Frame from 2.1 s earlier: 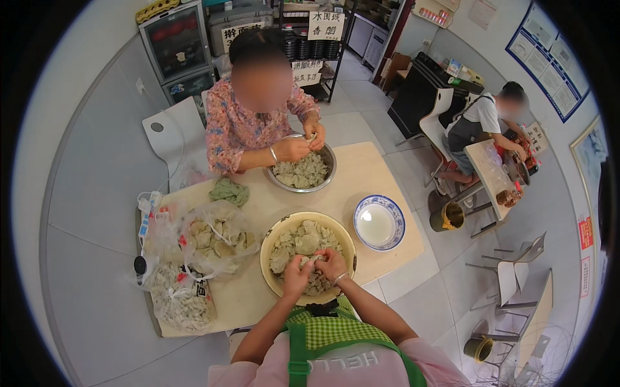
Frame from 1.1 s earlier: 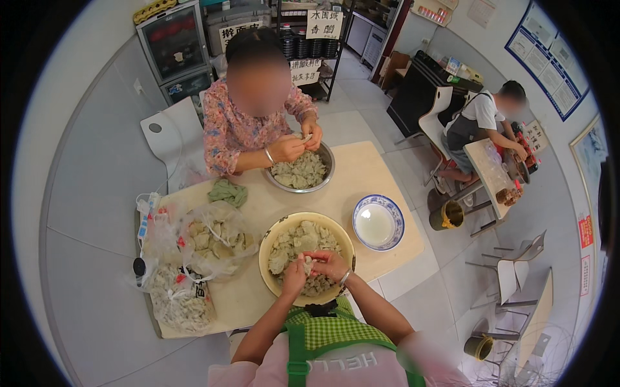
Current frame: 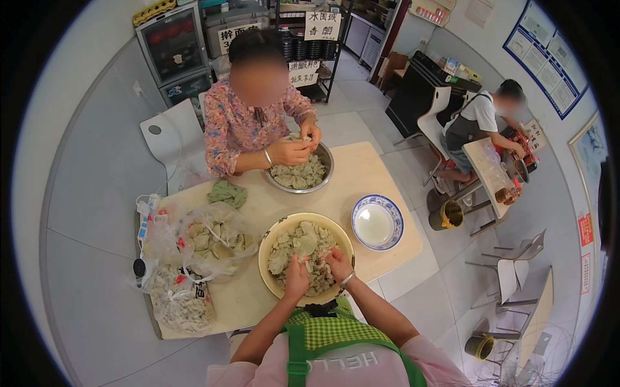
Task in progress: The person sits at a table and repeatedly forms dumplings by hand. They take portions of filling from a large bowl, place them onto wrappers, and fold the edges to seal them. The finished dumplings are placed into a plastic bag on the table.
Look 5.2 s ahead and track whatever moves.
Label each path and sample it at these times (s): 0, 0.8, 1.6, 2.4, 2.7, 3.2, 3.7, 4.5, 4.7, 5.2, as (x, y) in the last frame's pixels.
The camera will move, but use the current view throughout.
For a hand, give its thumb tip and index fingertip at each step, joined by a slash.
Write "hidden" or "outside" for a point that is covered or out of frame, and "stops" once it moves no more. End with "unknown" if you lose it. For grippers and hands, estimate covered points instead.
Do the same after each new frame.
pale dough piece: (304, 260) (306, 264) (316, 267) hidden hidden hidden hidden hidden hidden hidden
flat pale dough piece: (277, 262) (277, 262) (277, 262) (277, 252) (277, 247) (298, 260) (313, 267) (311, 263) (309, 263) (302, 260)
left hand: (304, 261)/(301, 258) (297, 253)/(309, 252) (310, 261)/(311, 269) (278, 269)/(281, 253) (277, 261)/(282, 246) (296, 262)/(293, 256) (311, 261)/(308, 257) (311, 266)/(308, 261) (307, 262)/(305, 259) (304, 260)/(302, 255)
right hand: (322, 253)/(320, 251) (309, 267)/(307, 255) (323, 246)/(323, 254) (317, 270)/(313, 254) (306, 282)/(301, 262) (302, 272)/(301, 249) (320, 255)/(320, 247) (315, 268)/(314, 257) (316, 268)/(314, 258) (326, 253)/(326, 244)

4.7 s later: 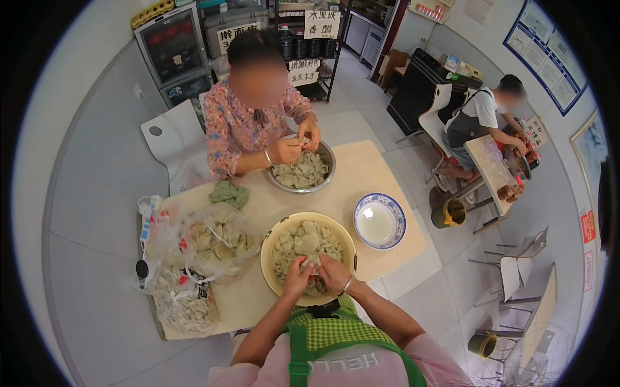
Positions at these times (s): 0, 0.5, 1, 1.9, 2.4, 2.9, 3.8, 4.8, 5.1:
left hand: (311, 261)/(309, 259) (307, 259)/(305, 255) (298, 248)/(298, 245) (305, 255)/(305, 255) (304, 255)/(307, 271) (285, 261)/(289, 262) (296, 258)/(302, 253) (312, 259)/(305, 256) (316, 262)/(308, 255)
right hand: (320, 268)/(317, 258) (330, 253)/(330, 243) (307, 258)/(310, 245) (307, 257)/(310, 258) (309, 265)/(308, 254) (321, 264)/(324, 258) (307, 268)/(305, 254) (328, 247)/(325, 254) (316, 248)/(317, 253)

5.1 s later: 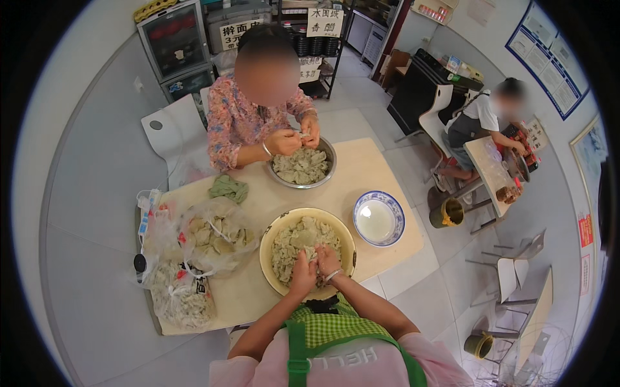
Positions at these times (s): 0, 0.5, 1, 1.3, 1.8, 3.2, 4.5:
pale dough chunk: (310, 253) (312, 258) (313, 262) (308, 259) (315, 267) (311, 266) hidden
left hand: (316, 259)/(307, 251) (303, 251)/(297, 253) (302, 252)/(303, 270) (297, 253)/(301, 272) (304, 254)/(307, 270) (308, 257)/(304, 255) (294, 274)/(292, 265)
right hand: (316, 245)/(316, 249) (321, 245)/(313, 248) (313, 252)/(315, 253) (306, 267)/(308, 256) (318, 251)/(317, 252) (323, 257)/(326, 245) (322, 265)/(318, 252)

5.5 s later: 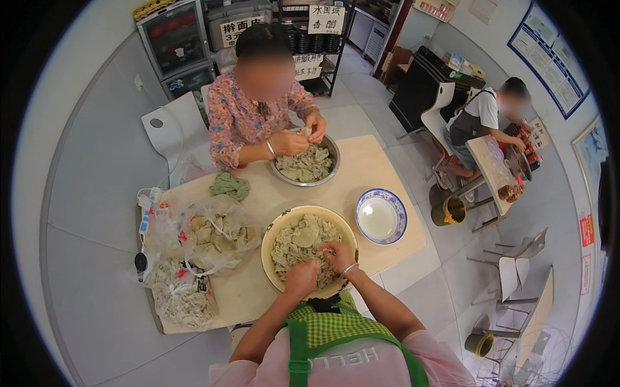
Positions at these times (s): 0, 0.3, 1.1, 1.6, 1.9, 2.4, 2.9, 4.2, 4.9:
left hand: (311, 268)/(309, 265) (284, 262)/(284, 257) (313, 263)/(308, 251) (313, 258)/(309, 256) (311, 255)/(311, 260) (313, 261)/(308, 252) (310, 260)/(308, 258) (308, 248)/(305, 239) (293, 234)/(291, 230)
right hand: (324, 253)/(322, 246) (318, 247)/(318, 239) (315, 253)/(311, 251) (313, 253)/(314, 252) (316, 245)/(315, 251) (316, 257)/(316, 254) (320, 251)/(318, 248) (319, 239)/(312, 226) (317, 243)/(321, 243)

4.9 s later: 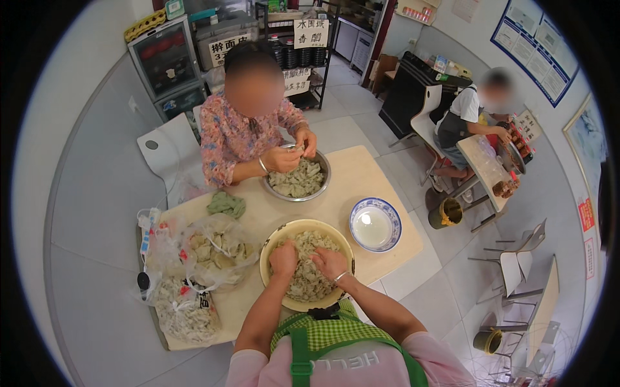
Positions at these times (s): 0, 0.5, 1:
round pale dough slice: (308, 255) (309, 257) (317, 269)
left hand: (290, 248)/(287, 244) (307, 262)/(303, 251) (314, 268)/(310, 264)

